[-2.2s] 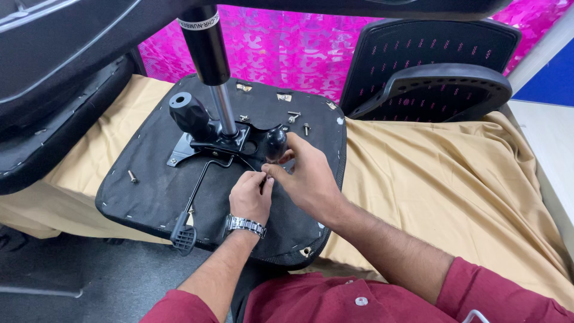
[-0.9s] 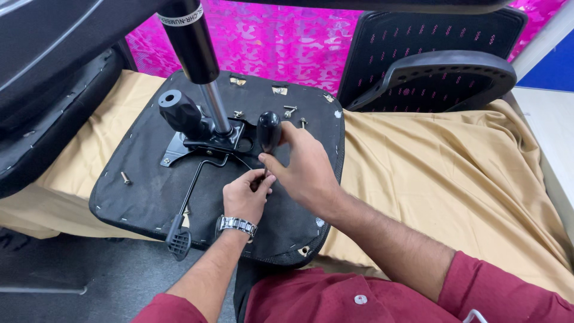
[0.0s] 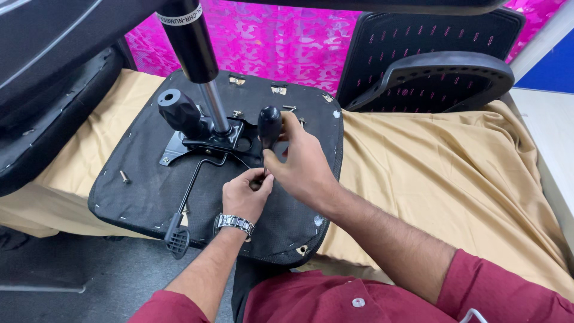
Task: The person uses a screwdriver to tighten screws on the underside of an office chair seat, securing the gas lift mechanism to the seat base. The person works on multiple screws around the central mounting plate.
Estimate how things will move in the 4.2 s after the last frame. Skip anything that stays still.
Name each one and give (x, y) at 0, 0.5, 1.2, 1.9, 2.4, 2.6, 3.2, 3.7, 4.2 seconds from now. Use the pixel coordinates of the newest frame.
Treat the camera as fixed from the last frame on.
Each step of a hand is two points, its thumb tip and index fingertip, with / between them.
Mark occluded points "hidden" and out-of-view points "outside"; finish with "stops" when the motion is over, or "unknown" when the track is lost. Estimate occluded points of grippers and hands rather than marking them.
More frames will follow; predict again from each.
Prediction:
black-handled screwdriver: (268, 135) (271, 140) (264, 144) (277, 137) (276, 142) (276, 148) (275, 133) stops
right hand: (265, 151)/(271, 121) (266, 154)/(266, 132) (254, 161)/(263, 139) (268, 152)/(273, 125) (269, 157)/(270, 131) (258, 164)/(270, 145) (267, 152)/(272, 133) (266, 153)/(269, 131) (269, 151)/(273, 128)

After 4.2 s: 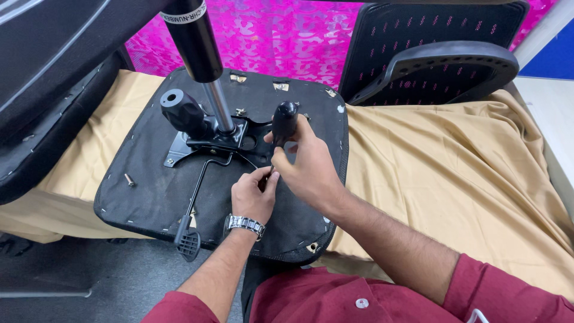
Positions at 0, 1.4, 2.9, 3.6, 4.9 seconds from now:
black-handled screwdriver: (283, 130) (283, 141) (267, 144) (270, 134) (276, 138)
right hand: (274, 148)/(277, 124) (270, 154)/(273, 120) (260, 162)/(264, 142) (260, 148)/(262, 123) (266, 154)/(269, 132)

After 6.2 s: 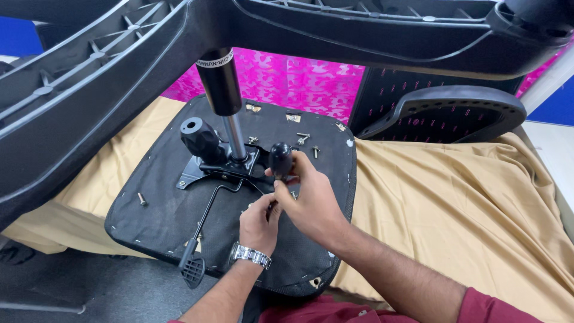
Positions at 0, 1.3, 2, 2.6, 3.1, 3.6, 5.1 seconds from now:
black-handled screwdriver: (280, 166) (289, 165) (284, 174) (286, 161) (291, 161) (291, 161) (288, 168)
right hand: (276, 182)/(278, 162) (276, 179)/(280, 154) (270, 192)/(277, 174) (277, 176)/(281, 160) (283, 177)/(286, 150) (281, 176)/(285, 150) (273, 186)/(279, 160)

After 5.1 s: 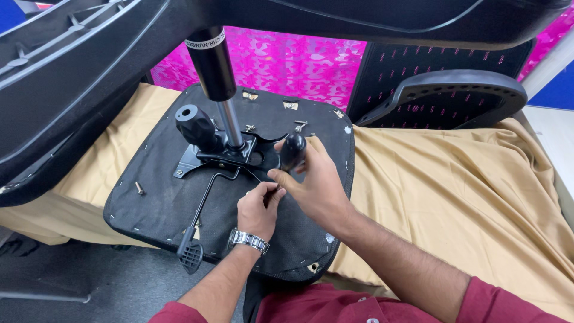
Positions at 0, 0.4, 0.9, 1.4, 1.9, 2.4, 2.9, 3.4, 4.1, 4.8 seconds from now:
right hand: (275, 175)/(280, 148) (277, 170)/(282, 144) (275, 171)/(287, 151) (274, 177)/(280, 149) (275, 172)/(283, 148) (278, 168)/(288, 145) (280, 162)/(292, 134) (281, 159)/(291, 131) (276, 173)/(284, 147) (284, 162)/(291, 135)

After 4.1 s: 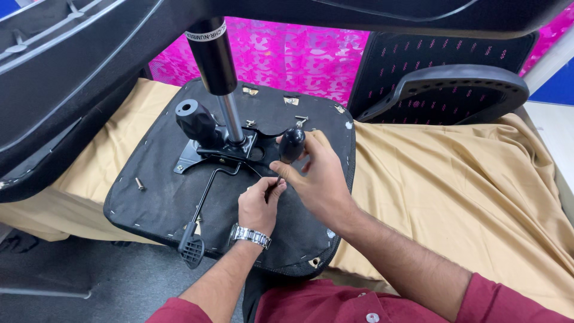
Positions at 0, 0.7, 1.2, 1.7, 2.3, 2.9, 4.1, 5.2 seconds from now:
right hand: (275, 168)/(283, 141) (283, 157)/(290, 129) (277, 161)/(286, 132) (275, 165)/(288, 140) (276, 164)/(284, 137) (283, 159)/(288, 127) (275, 158)/(289, 127) (270, 167)/(276, 139)

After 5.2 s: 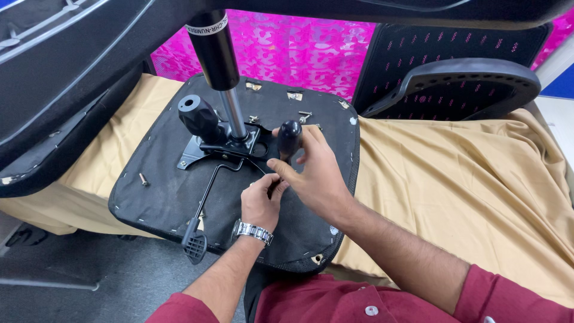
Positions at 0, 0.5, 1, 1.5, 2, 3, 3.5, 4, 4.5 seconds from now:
black-handled screwdriver: (288, 145) (285, 144) (284, 144) (289, 138) (298, 137) (295, 146) (292, 146) (290, 149) (290, 144)
right hand: (273, 163)/(278, 135) (275, 163)/(286, 143) (275, 161)/(286, 125) (280, 156)/(289, 131) (288, 152)/(297, 122) (281, 165)/(289, 130) (278, 163)/(283, 133) (274, 164)/(279, 146) (279, 161)/(286, 139)

